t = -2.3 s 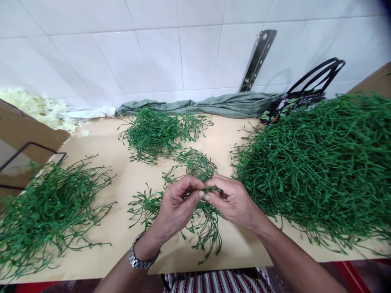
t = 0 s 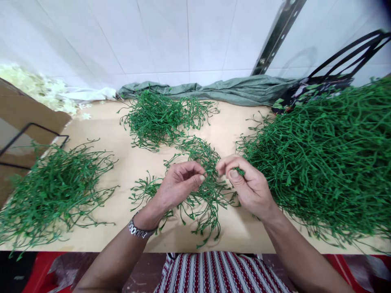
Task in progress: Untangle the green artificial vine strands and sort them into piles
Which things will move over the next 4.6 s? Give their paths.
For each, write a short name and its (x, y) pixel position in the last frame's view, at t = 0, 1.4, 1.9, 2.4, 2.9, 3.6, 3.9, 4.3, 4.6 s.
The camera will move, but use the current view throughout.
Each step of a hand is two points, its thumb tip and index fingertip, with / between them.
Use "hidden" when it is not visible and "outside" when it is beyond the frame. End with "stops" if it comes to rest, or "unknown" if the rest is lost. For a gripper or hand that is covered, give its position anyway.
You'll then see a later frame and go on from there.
green artificial vine strand: (205, 182) (202, 186) (205, 191) (206, 195) (203, 187) (189, 172) (190, 164) (195, 160) (196, 168)
small bunch of green vine sprigs: (239, 172) (213, 188) (217, 191) (228, 184) (210, 188) (263, 164) (224, 178) (209, 172) (214, 172)
left hand: (208, 178)/(206, 178) (199, 180)/(199, 190) (206, 192)/(198, 199) (209, 196)/(203, 205) (206, 180)/(202, 193) (191, 160)/(190, 173) (193, 151)/(190, 163) (197, 149)/(200, 137) (192, 168)/(194, 171)
right hand: (227, 171)/(223, 179) (206, 186)/(200, 184) (214, 190)/(211, 197) (214, 185)/(211, 190) (210, 186)/(201, 185) (249, 161)/(243, 169) (218, 177)/(209, 178) (199, 169)/(193, 165) (202, 170)/(198, 170)

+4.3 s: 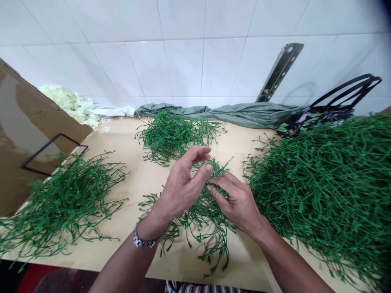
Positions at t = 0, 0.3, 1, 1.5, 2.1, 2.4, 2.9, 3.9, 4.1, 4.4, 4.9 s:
green artificial vine strand: (209, 179) (209, 186) (211, 193) (213, 202) (214, 213) (210, 211) (213, 216) (203, 193) stops
small bunch of green vine sprigs: (221, 191) (226, 192) (229, 197) (227, 203) (225, 204) (225, 204) (230, 211) (255, 154) hidden hidden hidden
left hand: (214, 169)/(215, 158) (206, 186)/(207, 190) (214, 194)/(210, 198) (218, 208)/(211, 211) (222, 220)/(212, 221) (218, 216)/(212, 219) (219, 217)/(216, 219) (204, 191)/(206, 192) (205, 191)/(206, 191) (205, 190)/(205, 188) (204, 194)/(203, 193)
right hand: (212, 187)/(206, 183) (215, 188)/(211, 188) (216, 197)/(212, 193) (215, 205)/(215, 205) (215, 214)/(216, 217) (214, 213)/(215, 215) (216, 213)/(218, 218) (243, 153)/(241, 152) (242, 151)/(246, 148) (223, 177)/(221, 176) (208, 199)/(207, 200)

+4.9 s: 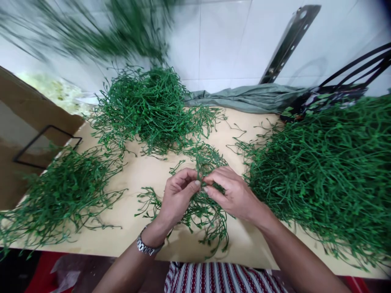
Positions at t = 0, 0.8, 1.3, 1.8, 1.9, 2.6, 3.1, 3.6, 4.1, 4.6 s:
green artificial vine strand: (200, 182) (208, 186) (210, 182) (206, 206) (206, 199) (172, 207) (181, 191) (173, 189) (177, 187) (189, 182)
left hand: (203, 183)/(202, 182) (207, 185)/(208, 188) (214, 186)/(202, 198) (210, 207)/(204, 210) (209, 205)/(205, 203) (181, 196)/(178, 208) (188, 187)/(190, 198) (176, 189)/(181, 201) (184, 185)/(188, 189) (195, 179)/(195, 172)
right hand: (207, 188)/(206, 188) (213, 190)/(211, 188) (223, 192)/(214, 190) (224, 215)/(220, 223) (223, 212)/(225, 222) (224, 196)/(230, 212) (244, 133)/(253, 119) (171, 128)/(170, 113) (184, 130)/(182, 117) (192, 200)/(189, 189)

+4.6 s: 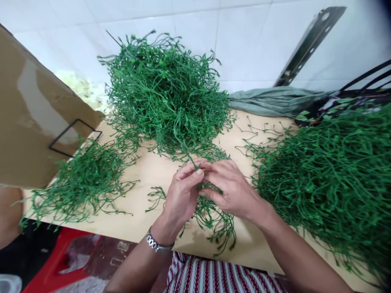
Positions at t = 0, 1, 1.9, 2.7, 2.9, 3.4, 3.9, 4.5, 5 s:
green artificial vine strand: (199, 174) (206, 185) (202, 175) (210, 174) (217, 175) (209, 173) (198, 176) (206, 179) (209, 188)
left hand: (206, 171)/(205, 165) (211, 185)/(207, 185) (205, 175)/(200, 176) (216, 172)/(211, 172) (211, 171)/(214, 165) (207, 182)/(209, 181) (201, 182)/(198, 184) (204, 186)/(202, 194) (207, 192)/(200, 203)
right hand: (201, 191)/(198, 181) (213, 193)/(218, 206) (218, 184)/(210, 183) (211, 189)/(211, 193) (214, 182)/(212, 186) (213, 171)/(209, 165) (208, 183)/(200, 177) (209, 184)/(211, 191) (212, 193)/(212, 194)

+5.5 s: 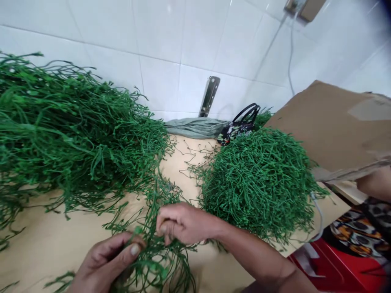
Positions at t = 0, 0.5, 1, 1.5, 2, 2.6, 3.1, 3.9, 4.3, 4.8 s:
green artificial vine strand: (144, 243) (145, 238) (150, 242) (156, 242) (160, 255) (138, 241) (145, 235) (158, 242) (159, 253) (158, 252)
left hand: (146, 240)/(145, 245) (151, 234)/(150, 234) (150, 251)/(147, 251) (152, 250)/(156, 255) (157, 262)/(154, 265) (143, 247)/(144, 240) (150, 241)/(148, 239) (162, 252)/(157, 245) (157, 261)/(157, 277) (155, 258)/(152, 277)
right hand: (163, 227)/(163, 234) (142, 254)/(146, 237) (153, 248)/(151, 244) (161, 245)/(162, 255) (163, 262)/(171, 266) (209, 164)/(214, 169) (156, 242)/(157, 246) (161, 254)/(160, 253) (165, 259)/(164, 261) (161, 265)/(164, 266)

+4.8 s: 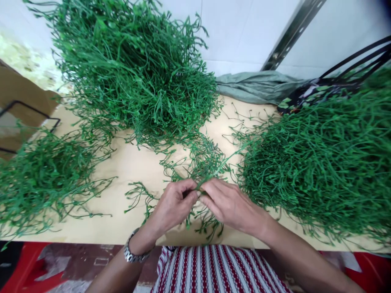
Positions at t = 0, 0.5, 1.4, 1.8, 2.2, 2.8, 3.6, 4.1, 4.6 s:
green artificial vine strand: (200, 189) (210, 190) (207, 194) (212, 199) (196, 197) (182, 194) (191, 180) (192, 185) (188, 189)
left hand: (198, 192)/(195, 202) (202, 192)/(207, 200) (209, 199)/(198, 209) (218, 213)/(200, 225) (207, 201)/(206, 217) (195, 186)/(194, 202) (205, 182)/(206, 181) (205, 194)/(205, 192) (196, 193)/(197, 201)
right hand: (203, 197)/(204, 199) (201, 200)/(200, 192) (212, 203)/(220, 212) (212, 212)/(223, 224) (215, 201)/(212, 213) (224, 193)/(214, 201) (224, 161)/(224, 158) (203, 189)/(207, 189) (207, 196)/(204, 202)

